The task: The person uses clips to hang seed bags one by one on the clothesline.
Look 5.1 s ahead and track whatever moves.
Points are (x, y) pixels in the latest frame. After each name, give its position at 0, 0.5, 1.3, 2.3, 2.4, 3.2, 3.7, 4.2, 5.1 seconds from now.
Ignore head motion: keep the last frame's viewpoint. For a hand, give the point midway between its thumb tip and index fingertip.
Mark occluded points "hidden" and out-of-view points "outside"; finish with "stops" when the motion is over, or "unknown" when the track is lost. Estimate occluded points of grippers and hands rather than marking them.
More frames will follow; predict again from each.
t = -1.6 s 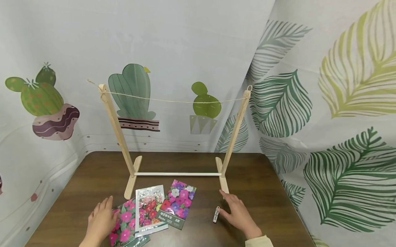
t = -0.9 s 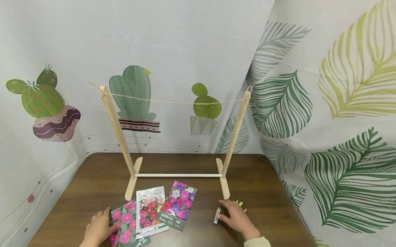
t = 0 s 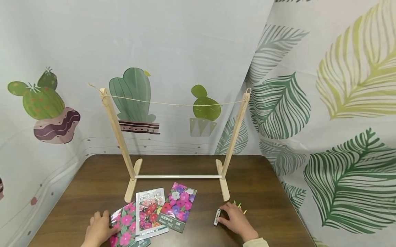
pink flower seed packet: (126, 226) (125, 226) (123, 226) (121, 227) (120, 227) (119, 228) (123, 223) (128, 213) (139, 193)
gray clothespin: (217, 217) (217, 216) (217, 217) (217, 216) (217, 216) (218, 215) (219, 213) (221, 208) (221, 195)
left hand: (114, 224) (114, 222) (108, 215) (104, 211) (104, 211) (103, 206) (108, 206) (114, 196) (127, 176)
right hand: (219, 215) (218, 215) (219, 215) (218, 216) (218, 215) (218, 213) (219, 212) (220, 206) (220, 193)

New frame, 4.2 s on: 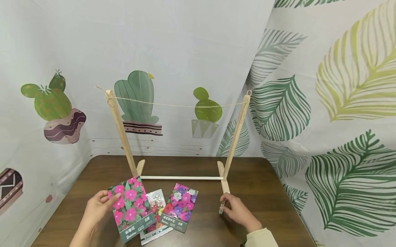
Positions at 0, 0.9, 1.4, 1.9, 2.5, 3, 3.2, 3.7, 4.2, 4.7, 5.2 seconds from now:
pink flower seed packet: (131, 209) (142, 188) (143, 177) (145, 170) (145, 161) (143, 153) (142, 150) (143, 142) (144, 135) (143, 131) (144, 129)
gray clothespin: (222, 209) (222, 196) (222, 188) (219, 178) (214, 163) (208, 152) (203, 149) (194, 133) (185, 115) (171, 99) (156, 90)
left hand: (117, 195) (130, 175) (130, 166) (132, 159) (133, 149) (130, 141) (129, 137) (130, 128) (132, 121) (131, 116) (131, 114)
right hand: (221, 206) (221, 193) (221, 187) (218, 178) (213, 163) (207, 153) (204, 148) (195, 132) (186, 114) (173, 97) (156, 90)

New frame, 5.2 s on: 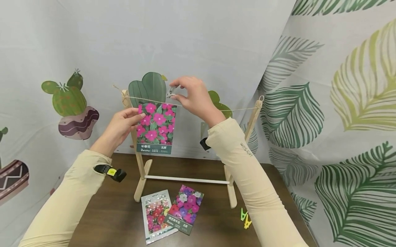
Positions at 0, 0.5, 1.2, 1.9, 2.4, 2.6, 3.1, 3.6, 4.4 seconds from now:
gray clothespin: (171, 92) (161, 94) (155, 96) (154, 95) (154, 97) (153, 98) (151, 101) stops
right hand: (171, 92) (162, 93) (155, 94) (154, 92) (154, 94) (153, 96) (150, 98) stops

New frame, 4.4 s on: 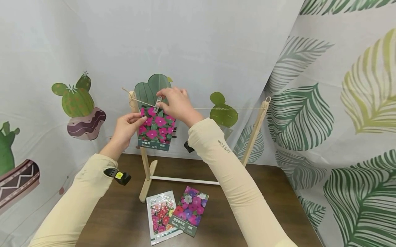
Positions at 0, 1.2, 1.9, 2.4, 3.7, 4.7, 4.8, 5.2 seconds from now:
left hand: (145, 116) (142, 124) (142, 121) (149, 121) (154, 136) (153, 152) (153, 154) (154, 161)
right hand: (157, 100) (161, 101) (173, 106) (179, 112) (202, 132) (215, 145) (217, 146) (221, 152)

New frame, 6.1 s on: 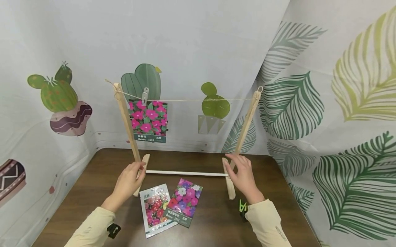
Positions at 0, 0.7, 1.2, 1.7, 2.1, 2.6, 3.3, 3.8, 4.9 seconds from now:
left hand: (145, 168) (144, 178) (140, 189) (140, 196) (141, 197) (141, 198) (140, 197) (142, 196) (142, 189)
right hand: (226, 160) (235, 171) (243, 182) (248, 195) (249, 208) (248, 214) (250, 217) (252, 217) (253, 214)

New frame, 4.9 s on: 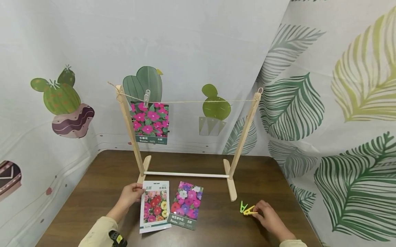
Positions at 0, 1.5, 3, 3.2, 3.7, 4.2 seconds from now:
white seed packet with mixed flowers: (155, 207) (153, 196) (160, 181) (162, 177) (167, 168) (170, 161)
yellow clothespin: (250, 211) (245, 200) (234, 183) (232, 181) (228, 175) (222, 168)
left hand: (144, 190) (145, 184) (154, 167) (154, 165) (159, 155) (161, 148)
right hand: (255, 215) (248, 200) (236, 184) (235, 182) (231, 176) (227, 169)

